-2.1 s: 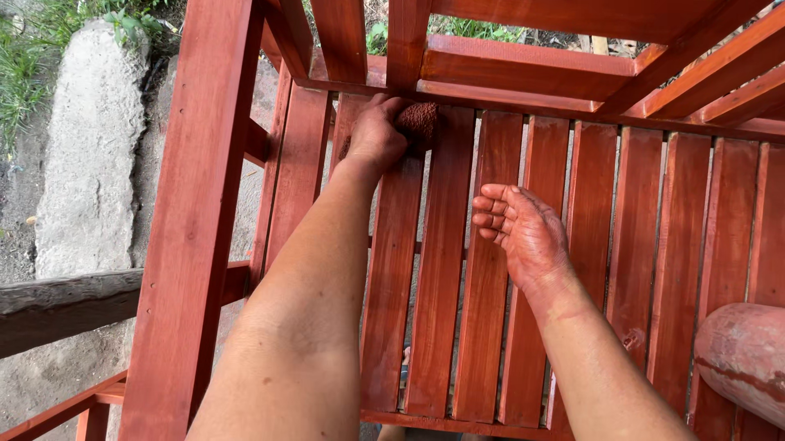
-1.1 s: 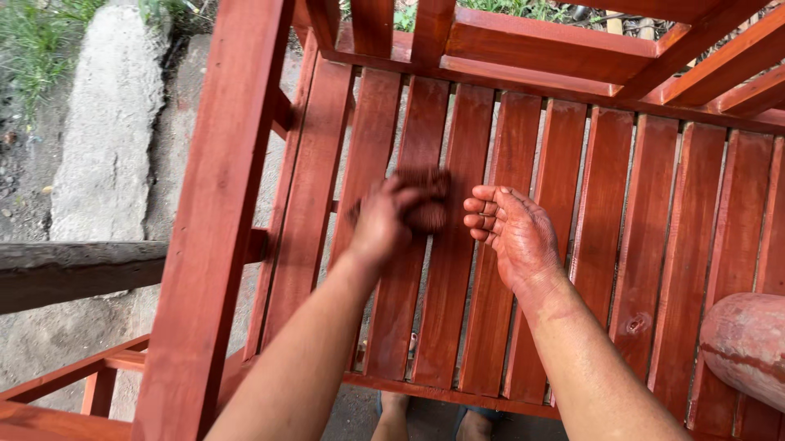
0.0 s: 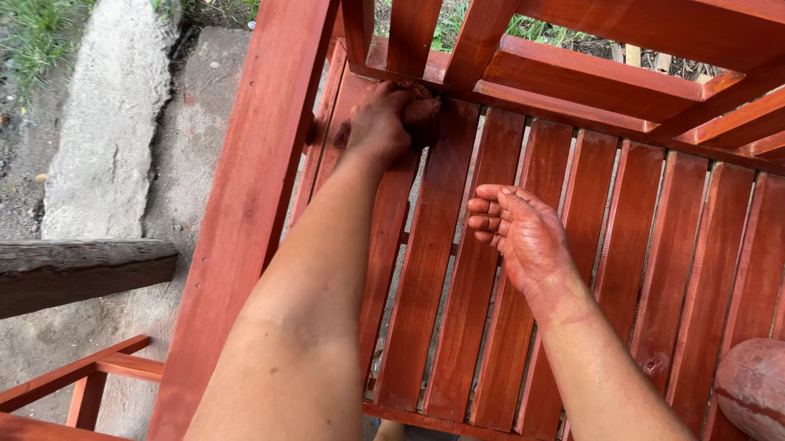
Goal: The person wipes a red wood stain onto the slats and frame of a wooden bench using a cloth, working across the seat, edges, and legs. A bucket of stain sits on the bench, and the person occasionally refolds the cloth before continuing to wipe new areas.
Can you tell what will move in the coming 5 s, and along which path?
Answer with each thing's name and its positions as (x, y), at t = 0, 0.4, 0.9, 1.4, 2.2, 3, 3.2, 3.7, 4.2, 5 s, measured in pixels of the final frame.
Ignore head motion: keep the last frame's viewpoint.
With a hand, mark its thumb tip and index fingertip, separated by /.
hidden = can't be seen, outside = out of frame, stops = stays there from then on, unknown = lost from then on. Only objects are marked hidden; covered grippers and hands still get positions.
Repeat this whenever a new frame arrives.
dark red stained cloth: (412, 114) (409, 117) (365, 288) (352, 372) (373, 101) (327, 256) (317, 298) (309, 284) (309, 262) (407, 407)
left hand: (408, 121)/(417, 92) (397, 135)/(416, 113) (357, 322)/(380, 294) (363, 379)/(361, 366) (360, 111)/(372, 89) (329, 283)/(338, 252) (319, 332)/(324, 297) (302, 278)/(302, 282) (277, 260)/(283, 244) (403, 426)/(412, 407)
right hand: (503, 191)/(481, 192) (491, 191)/(468, 194) (452, 221)/(430, 224) (432, 231)/(414, 233) (493, 193)/(469, 197) (495, 256)/(469, 261) (506, 280)/(480, 283) (502, 290)/(480, 291) (490, 286)/(469, 287) (481, 328)/(460, 326)

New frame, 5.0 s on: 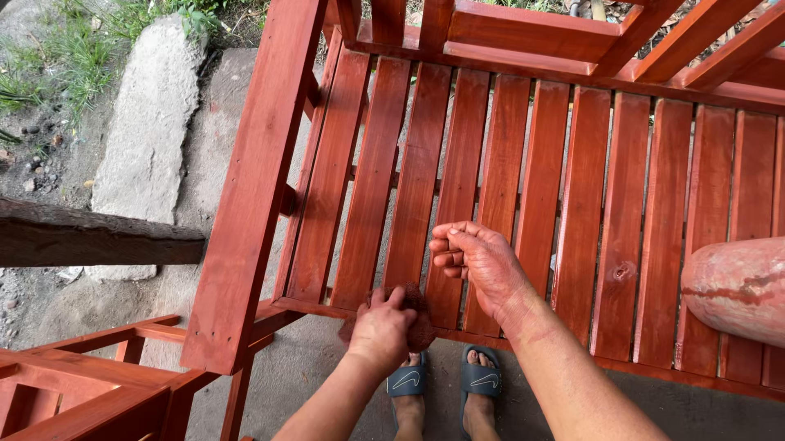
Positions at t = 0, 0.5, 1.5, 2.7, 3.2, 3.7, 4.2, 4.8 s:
dark red stained cloth: (402, 321) (311, 275) (434, 363) (565, 338) (458, 362) (294, 350) (278, 311) (238, 324)
left hand: (399, 335)/(407, 322) (320, 287)/(317, 280) (442, 373)/(449, 344) (565, 350)/(568, 338) (454, 351)/(462, 332) (290, 349)/(269, 333) (245, 312)/(245, 296) (206, 323)/(208, 298)
right hand: (454, 228)/(438, 232) (452, 233)/(436, 235) (484, 273)/(469, 276) (580, 299)/(565, 299) (524, 299)/(506, 300) (425, 296)/(409, 303) (403, 284)/(391, 294) (375, 269)/(364, 277)

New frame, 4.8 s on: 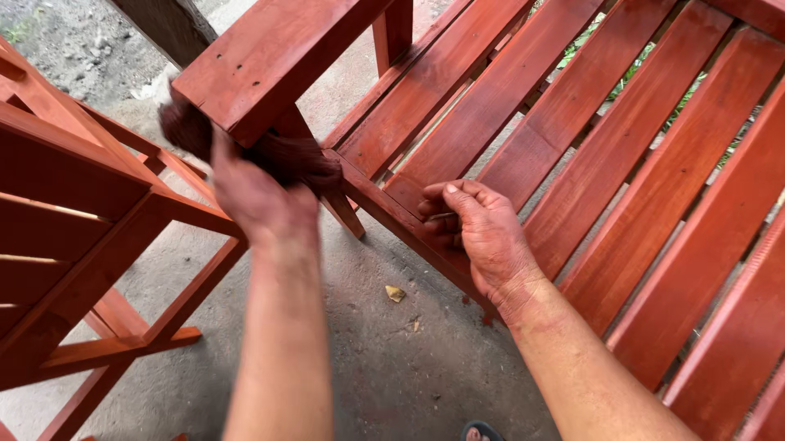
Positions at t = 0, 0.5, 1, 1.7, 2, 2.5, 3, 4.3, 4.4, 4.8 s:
dark red stained cloth: (251, 147) (216, 118) (309, 197) (338, 221) (292, 166) (252, 103) (339, 228) (310, 177) (274, 114) (293, 136)
left hand: (215, 113)/(236, 87) (214, 102)/(218, 81) (309, 191)/(286, 175) (328, 208)/(334, 210) (305, 156)/(274, 136) (267, 103)/(234, 83) (330, 210)/(314, 205) (324, 169)/(299, 157) (311, 128)/(278, 117) (326, 161)/(298, 148)
right hand: (448, 186)/(427, 191) (394, 152)/(372, 158) (419, 194)/(400, 193) (408, 194)/(391, 193) (424, 176)/(404, 175) (424, 162)/(404, 164) (398, 180)/(383, 180) (397, 174)/(377, 177) (403, 171)/(383, 172) (399, 157)/(380, 158)

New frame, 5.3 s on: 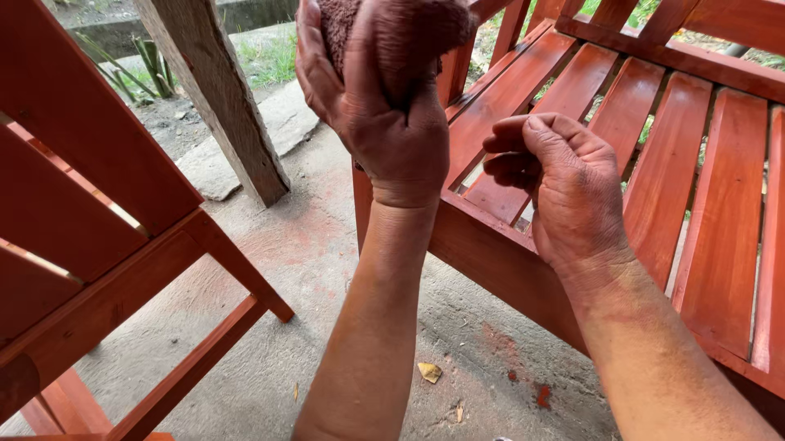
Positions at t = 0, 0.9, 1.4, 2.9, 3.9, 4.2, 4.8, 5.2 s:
dark red stained cloth: (395, 31) (379, 54) (368, 68) (445, 88) (417, 191) (406, 209) (399, 214) (380, 266)
left hand: (422, 53)/(366, 7) outside/(299, 5) (362, 86)/(305, 49) (444, 123)/(442, 104) (403, 229)/(416, 205) (394, 247)/(407, 234) (383, 240)/(394, 230) (388, 290)/(391, 268)
right hand: (535, 122)/(505, 130) (498, 125)/(468, 134) (492, 126)/(465, 136) (543, 128)/(513, 137) (557, 152)/(528, 161) (549, 147)/(519, 154) (508, 161)/(482, 170) (497, 175)/(473, 184)

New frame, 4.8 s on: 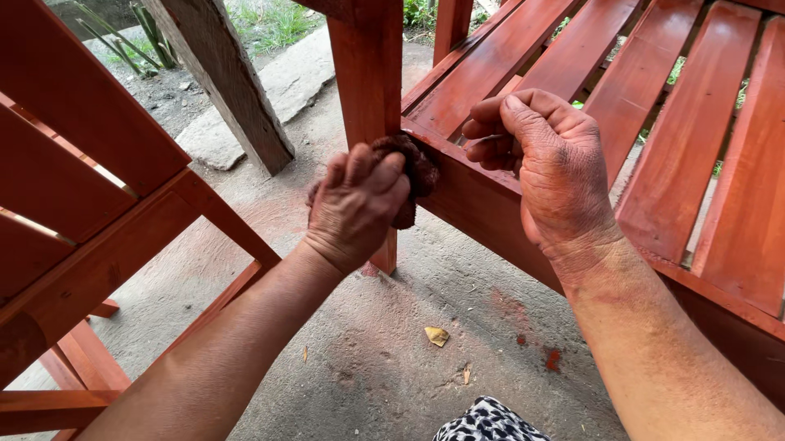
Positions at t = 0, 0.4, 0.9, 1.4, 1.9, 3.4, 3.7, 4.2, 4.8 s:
dark red stained cloth: (399, 172) (383, 229) (381, 278) (389, 256) hidden (437, 258) (415, 231) (418, 219) (429, 224)
left hand: (382, 200)/(394, 188) (392, 254)/(395, 232) (408, 286)/(402, 271) (420, 262)/(414, 256) (461, 205)/(459, 190) (434, 235)/(432, 236) (419, 214)/(418, 203) (438, 187)/(438, 177) (457, 175)/(462, 166)
right hand: (510, 99)/(482, 112) (498, 117)/(472, 129) (479, 154)/(453, 165) (483, 160)/(456, 171) (492, 185)/(466, 193) (487, 249)/(468, 258) (473, 243)/(452, 254) (458, 259)/(441, 253) (460, 259)/(438, 244)

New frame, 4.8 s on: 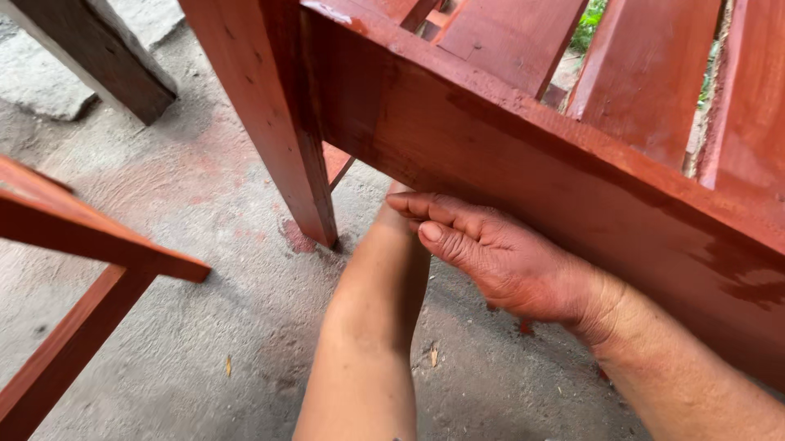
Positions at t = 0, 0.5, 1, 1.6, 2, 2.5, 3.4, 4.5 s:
dark red stained cloth: (372, 174) (382, 178) (377, 188) (372, 201) (355, 223) (354, 212) (324, 113) (336, 99)
left hand: (404, 103)/(409, 90) (369, 142)/(365, 123) (376, 117)/(397, 94) (349, 196)/(349, 171) (329, 232)/(334, 216) (339, 203)/(324, 197) (390, 128)/(352, 86) (406, 79)/(304, 74)
right hand: (425, 231)/(388, 206) (451, 282)/(420, 257) (511, 253)/(492, 250) (512, 239)/(490, 250) (483, 250)/(459, 258) (477, 292)/(462, 294) (532, 318)/(510, 316) (694, 369)/(621, 329)

